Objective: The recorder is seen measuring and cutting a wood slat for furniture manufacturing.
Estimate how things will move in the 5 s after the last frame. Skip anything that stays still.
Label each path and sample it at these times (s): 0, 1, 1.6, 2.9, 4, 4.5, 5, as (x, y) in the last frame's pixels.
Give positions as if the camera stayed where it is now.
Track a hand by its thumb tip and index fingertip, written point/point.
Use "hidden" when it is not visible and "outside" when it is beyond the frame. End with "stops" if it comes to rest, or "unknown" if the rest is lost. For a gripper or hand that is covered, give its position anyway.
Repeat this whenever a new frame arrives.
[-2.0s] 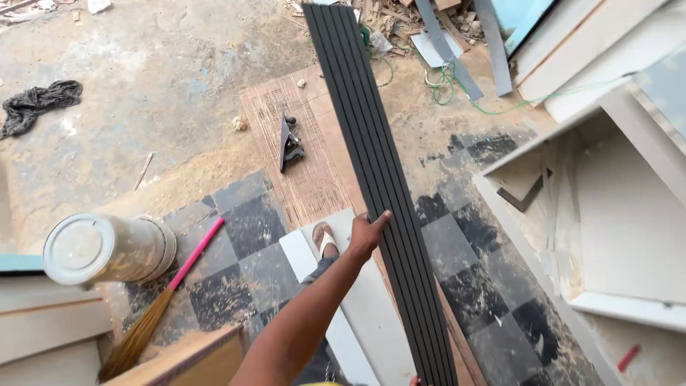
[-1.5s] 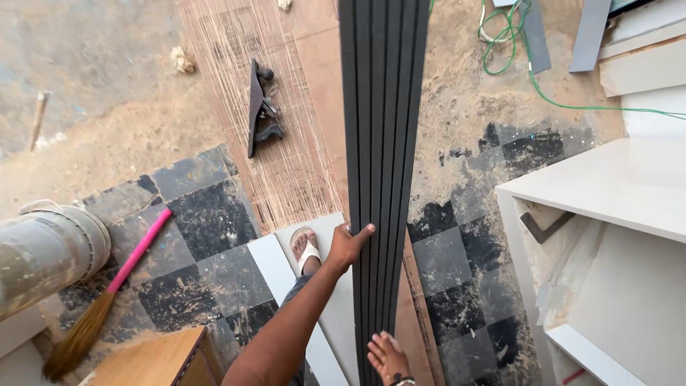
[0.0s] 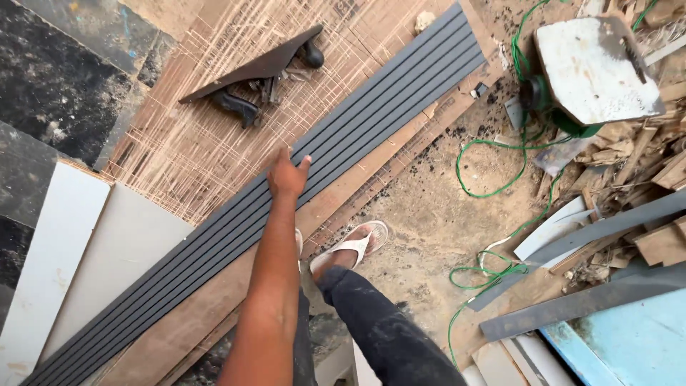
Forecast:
long dark grey grooved slat: (255, 212) (286, 171) stops
red marker pen: hidden (440, 41) (434, 42) (403, 71) hidden hidden hidden
left hand: (308, 155)/(289, 149) (358, 122)/(326, 94) (359, 127)/(328, 105) (363, 127)/(330, 105) (362, 123)/(332, 99) (353, 116)/(322, 93) (355, 121)/(326, 98)
right hand: outside (421, 43)/(417, 39) (415, 45)/(411, 43) (385, 75)/(380, 71) unknown

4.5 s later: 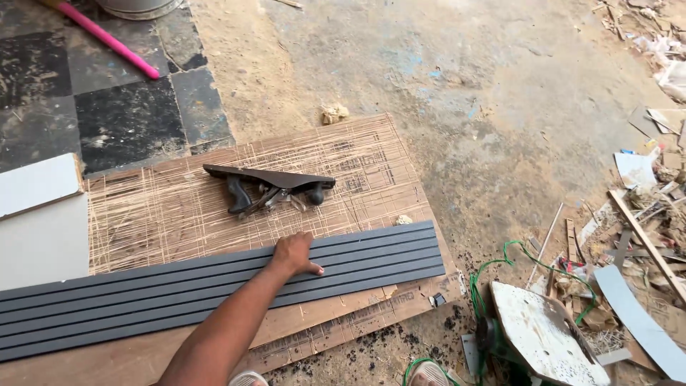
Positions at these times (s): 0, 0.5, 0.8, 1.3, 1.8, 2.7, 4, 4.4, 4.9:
long dark grey grooved slat: (209, 289) (209, 289) (209, 289) (252, 280) (231, 282) (205, 294) stops
green circular saw with wooden base plate: (536, 338) (536, 338) (536, 338) (551, 343) (511, 306) (407, 262) (379, 235) stops

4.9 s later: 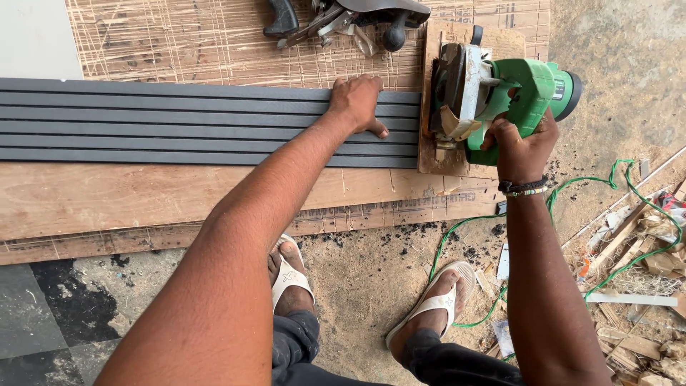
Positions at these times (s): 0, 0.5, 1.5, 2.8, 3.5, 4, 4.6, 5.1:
green circular saw with wooden base plate: (491, 102) (565, 113) (568, 101) (674, 131) (572, 120) (516, 93) (498, 96) (490, 100)
left hand: (386, 140)/(372, 92) (385, 139)/(374, 91) (382, 138)/(371, 88) (383, 138)/(374, 95) (346, 80)/(357, 62) (336, 88)/(356, 74) stops
right hand: (504, 122)/(512, 95) (586, 137)/(596, 111) (565, 127)/(568, 109) (670, 186)/(676, 167) (559, 189)/(555, 179) (502, 152)/(517, 156) (483, 143)/(499, 154) (474, 146)/(491, 156)

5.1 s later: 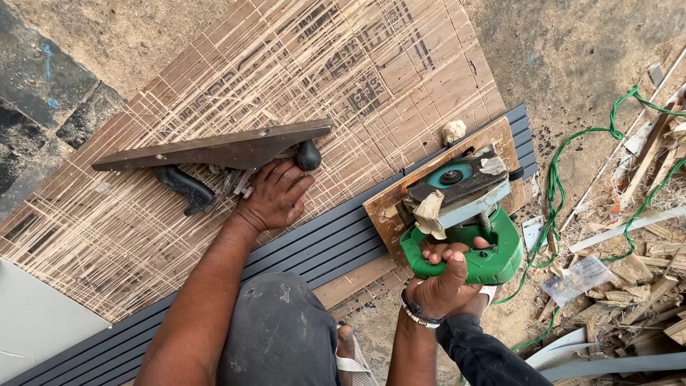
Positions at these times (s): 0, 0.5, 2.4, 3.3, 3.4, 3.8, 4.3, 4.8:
long dark grey grooved slat: (295, 255) (295, 255) (295, 255) (272, 298) (276, 302) (274, 304) (307, 273) (308, 241)
green circular saw with wooden base plate: (452, 209) (450, 207) (615, 370) stops
left hand: (301, 200)/(310, 180) (302, 198)/(311, 179) (362, 222)/(349, 222) (404, 240)/(378, 214) (411, 250)/(385, 215) (414, 262)/(386, 224) (412, 231)/(396, 209) (425, 220)/(416, 201)
right hand: (457, 254)/(479, 240) (454, 251)/(479, 235) outside (430, 198)/(427, 190) (431, 205)/(431, 197) (426, 215)/(427, 206) (431, 208)/(428, 197) (421, 187)/(425, 170)

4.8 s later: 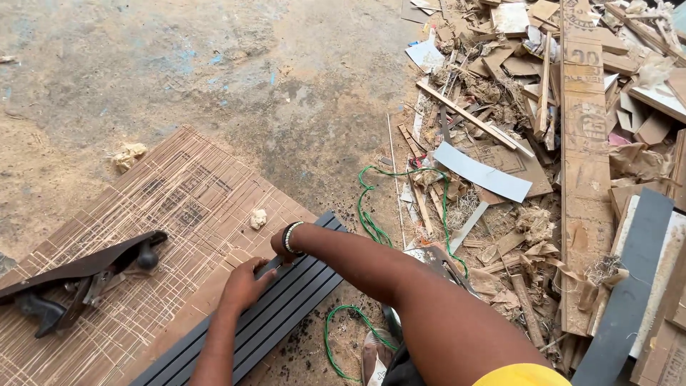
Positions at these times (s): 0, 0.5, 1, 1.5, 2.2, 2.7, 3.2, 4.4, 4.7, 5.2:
long dark grey grooved slat: (198, 348) outside outside outside outside outside outside outside outside outside
left hand: (274, 271)/(268, 263) (278, 273)/(271, 271) (280, 276)/(269, 270) (288, 275)/(276, 272) (287, 268)/(281, 270) (287, 273)/(279, 276) (273, 288)/(268, 276) (269, 280)/(268, 283) (267, 277)/(265, 279) (255, 276)/(256, 270)
right hand: (289, 267)/(291, 255) (298, 264)/(303, 251) (288, 266)/(296, 258) (296, 264)/(304, 256) (292, 279)/(294, 262) (290, 284)/(291, 266) (280, 280)/(279, 272) (276, 276)/(282, 271) (275, 275)/(281, 269) (272, 266)/(275, 265)

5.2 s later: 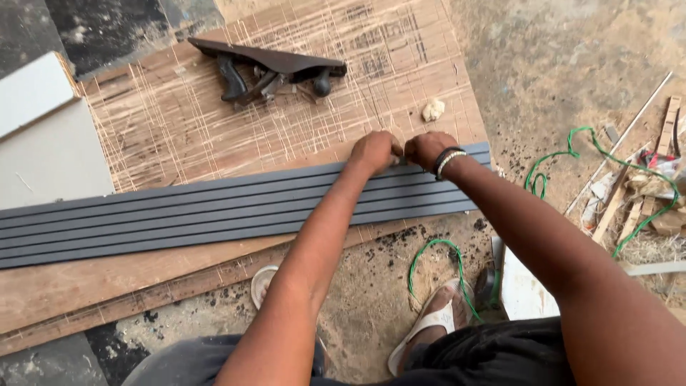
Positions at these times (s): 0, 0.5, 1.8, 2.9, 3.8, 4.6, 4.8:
long dark grey grooved slat: (238, 208) (246, 213) (241, 227) (237, 229) (239, 227) (230, 228) (231, 230)
small dark grey slat offcut: hidden hidden hidden (396, 176) (426, 133) (344, 114) (338, 137)
left hand: (390, 162)/(394, 157) (398, 185)/(399, 168) (401, 200)/(390, 173) (397, 171)/(384, 176) (392, 167)/(385, 160) (338, 108)/(331, 104) (338, 133)/(325, 123)
right hand: (408, 164)/(411, 164) (408, 178)/(411, 167) (403, 176)/(419, 180) (411, 178)/(412, 178) (444, 136)/(443, 133) (417, 172)/(418, 169) (422, 176)/(426, 174)

